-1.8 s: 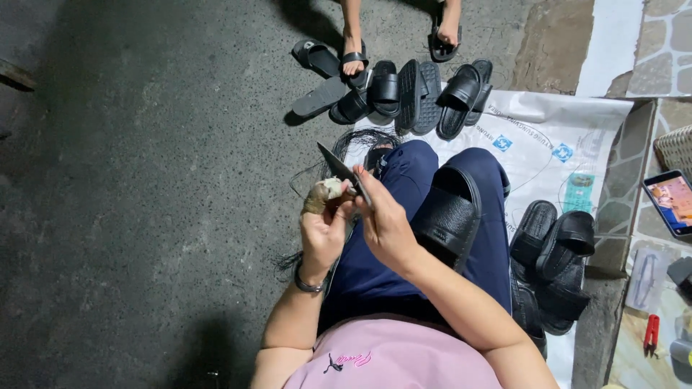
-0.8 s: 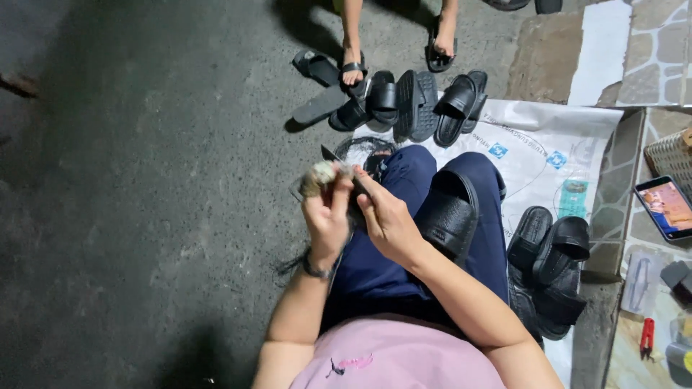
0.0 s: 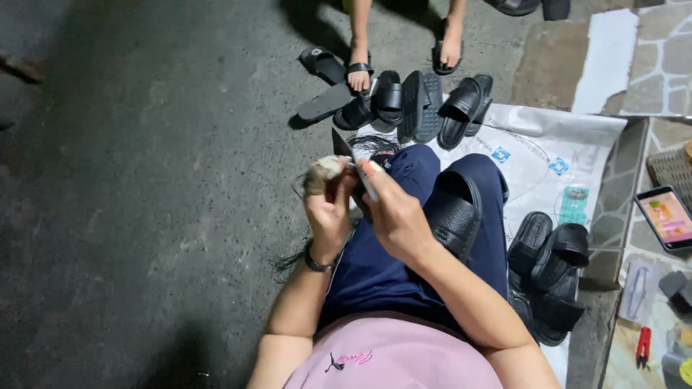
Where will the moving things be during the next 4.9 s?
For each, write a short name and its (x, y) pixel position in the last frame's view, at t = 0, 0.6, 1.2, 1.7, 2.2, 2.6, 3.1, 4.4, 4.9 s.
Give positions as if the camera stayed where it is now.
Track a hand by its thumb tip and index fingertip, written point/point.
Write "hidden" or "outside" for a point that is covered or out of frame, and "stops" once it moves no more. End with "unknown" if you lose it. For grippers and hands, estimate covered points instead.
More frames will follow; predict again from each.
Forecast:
dark gray sandpaper sheet: (353, 163) (347, 155) (344, 158) (352, 154) (354, 156) (355, 153) (356, 160) (347, 144) (350, 148)
wooden-handled awl: (348, 165) (353, 177) (356, 179) (363, 176) (352, 170) (361, 170) (345, 155) (360, 172) (361, 174)
left hand: (348, 174)/(340, 167) (362, 183)/(348, 169) (358, 188)/(347, 172) (368, 188)/(354, 172) (357, 178)/(346, 165) (361, 183)/(351, 166) (345, 173)/(339, 160) (363, 173)/(348, 162) (366, 183)/(353, 168)
right hand: (360, 194)/(358, 165) (366, 174)/(360, 148) (369, 184)/(363, 156) (375, 170)/(367, 145) (372, 187)/(363, 160) (379, 184)/(371, 156) (366, 191)/(359, 160) (365, 175)/(361, 145) (367, 175)/(362, 147)

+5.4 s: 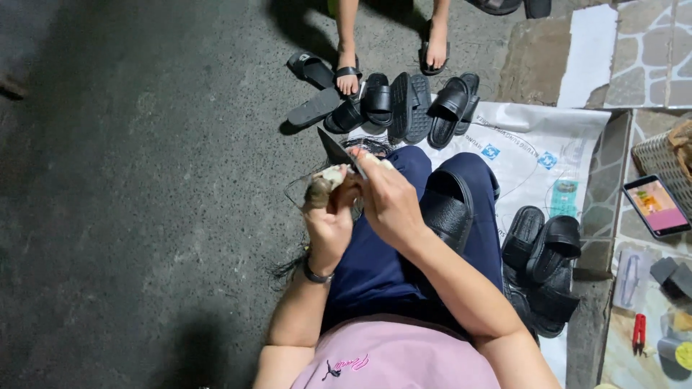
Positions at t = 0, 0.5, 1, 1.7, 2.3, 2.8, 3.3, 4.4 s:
dark gray sandpaper sheet: (339, 155) (341, 150) (348, 157) (372, 153) (370, 169) (371, 172) (367, 174) (355, 177)
wooden-handled awl: (353, 177) (348, 161) (341, 161) (344, 181) (334, 198) (351, 202) (352, 190) (349, 183)
left hand: (356, 187)/(345, 172) (354, 176)/(340, 161) (346, 172)/(330, 163) (342, 183)/(344, 159) (355, 181)/(366, 195) (343, 187)/(370, 187) (341, 181)/(354, 176) (351, 187)/(347, 185)
right hand: (355, 177)/(350, 153) (364, 186)/(360, 157) (354, 191)/(352, 162) (402, 164)/(392, 141) (404, 174)/(393, 154) (403, 173)/(393, 155) (392, 179)/(380, 162) (374, 190)/(360, 172)

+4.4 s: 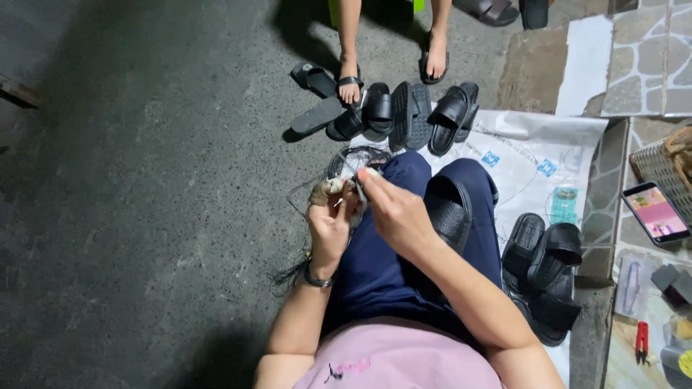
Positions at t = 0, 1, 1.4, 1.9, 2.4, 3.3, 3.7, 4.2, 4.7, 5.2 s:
wooden-handled awl: (349, 188) (347, 183) (346, 181) (346, 187) (344, 187) (341, 188) (343, 190) (314, 185) (313, 183) (320, 184)
left hand: (351, 192)/(348, 189) (351, 188)/(349, 188) (347, 184)/(351, 192) (347, 183)/(355, 196) (348, 190)/(350, 205) (337, 197)/(338, 188) (344, 193)/(345, 196) (314, 186)/(309, 185) (313, 190)/(305, 179) (319, 190)/(315, 191)
right hand: (373, 194)/(360, 176) (368, 192)/(359, 176) (364, 191)/(354, 168) (366, 187)/(357, 174) (371, 195)/(356, 168) (378, 180)/(370, 166) (375, 200)/(356, 181) (347, 198)/(339, 184) (347, 191)/(341, 180) (349, 189)/(342, 173)

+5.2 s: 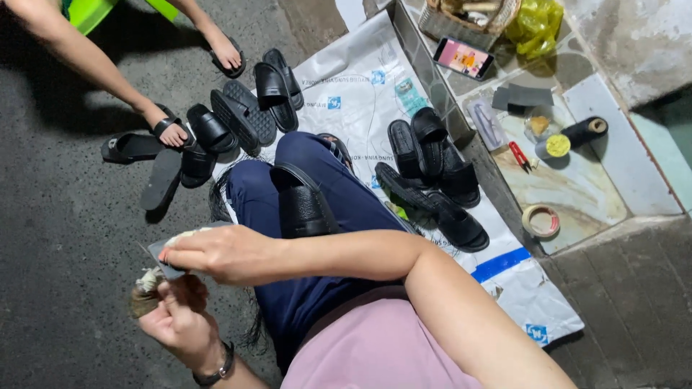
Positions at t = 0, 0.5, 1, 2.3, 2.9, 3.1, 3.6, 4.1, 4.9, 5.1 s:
dark gray sandpaper sheet: (171, 251) (174, 252) (176, 250) (185, 260) (186, 255) (191, 251) (208, 259) (173, 260) (190, 249) (197, 257)
wooden-handled awl: (162, 276) (157, 274) (163, 274) (203, 260) (202, 262) (203, 271) (162, 286) (189, 263) (209, 282) (218, 275)
left hand: (165, 283)/(163, 285) (158, 285)/(158, 280) (167, 286)/(161, 281) (205, 264)/(226, 274) (203, 273)/(208, 277) (202, 268)/(203, 272) (163, 295)/(160, 282) (193, 270)/(183, 266) (193, 299)/(202, 273) (209, 294)/(214, 273)
right hand: (188, 259)/(166, 255) (203, 257)/(169, 257) (201, 257)/(168, 255) (222, 251)/(182, 259) (226, 251)/(187, 253) (230, 239)/(187, 244) (209, 230)/(210, 236) (209, 256)/(176, 256) (223, 239)/(192, 243) (223, 245)/(198, 247)

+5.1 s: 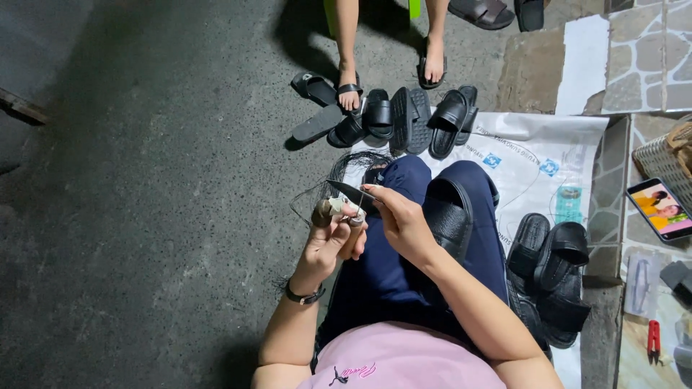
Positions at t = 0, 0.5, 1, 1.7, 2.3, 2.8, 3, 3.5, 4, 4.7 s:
dark gray sandpaper sheet: (355, 197) (365, 196) (361, 197) (345, 190) (343, 187) (347, 184) (350, 182) (355, 184) (349, 178) (349, 169)
wooden-handled awl: (356, 220) (359, 216) (365, 222) (357, 209) (357, 207) (353, 206) (350, 191) (348, 194) (352, 199) (339, 180)
left hand: (342, 229)/(352, 217) (353, 225)/(354, 212) (365, 232)/(358, 214) (363, 213)/(352, 205) (370, 209)/(352, 204) (360, 201)/(346, 196) (356, 193)/(339, 187) (346, 203)/(345, 189) (350, 205)/(346, 196) (343, 189)/(339, 191)
right hand: (376, 202)/(363, 191) (387, 204)/(379, 195) (383, 207)/(375, 197) (371, 205)/(354, 190) (374, 201)/(361, 186) (375, 200)/(363, 179) (374, 209)/(365, 186) (374, 200)/(361, 184) (372, 201)/(363, 183) (363, 208)/(355, 179)

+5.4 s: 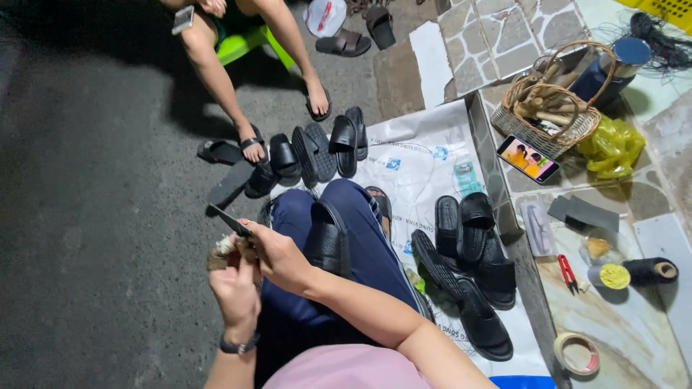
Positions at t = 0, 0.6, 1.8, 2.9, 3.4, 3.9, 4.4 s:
dark gray sandpaper sheet: (232, 224) (231, 231) (230, 245) (230, 257) (255, 252) (261, 247) (257, 243)
wooden-handled awl: (244, 244) (232, 244) hidden (212, 249) (174, 288) (175, 296) (196, 271)
left hand: (248, 249)/(239, 243) (231, 243)/(222, 238) (234, 253)/(218, 247) (215, 241)/(200, 242) (148, 267)/(155, 264) (146, 269)/(167, 277) (194, 252)/(181, 248)
right hand: (252, 248)/(242, 223) (252, 246)/(237, 230) (258, 258)/(227, 239) (254, 261)/(227, 254) (265, 231)/(266, 217) (272, 228)/(278, 220) (267, 254)/(236, 237)

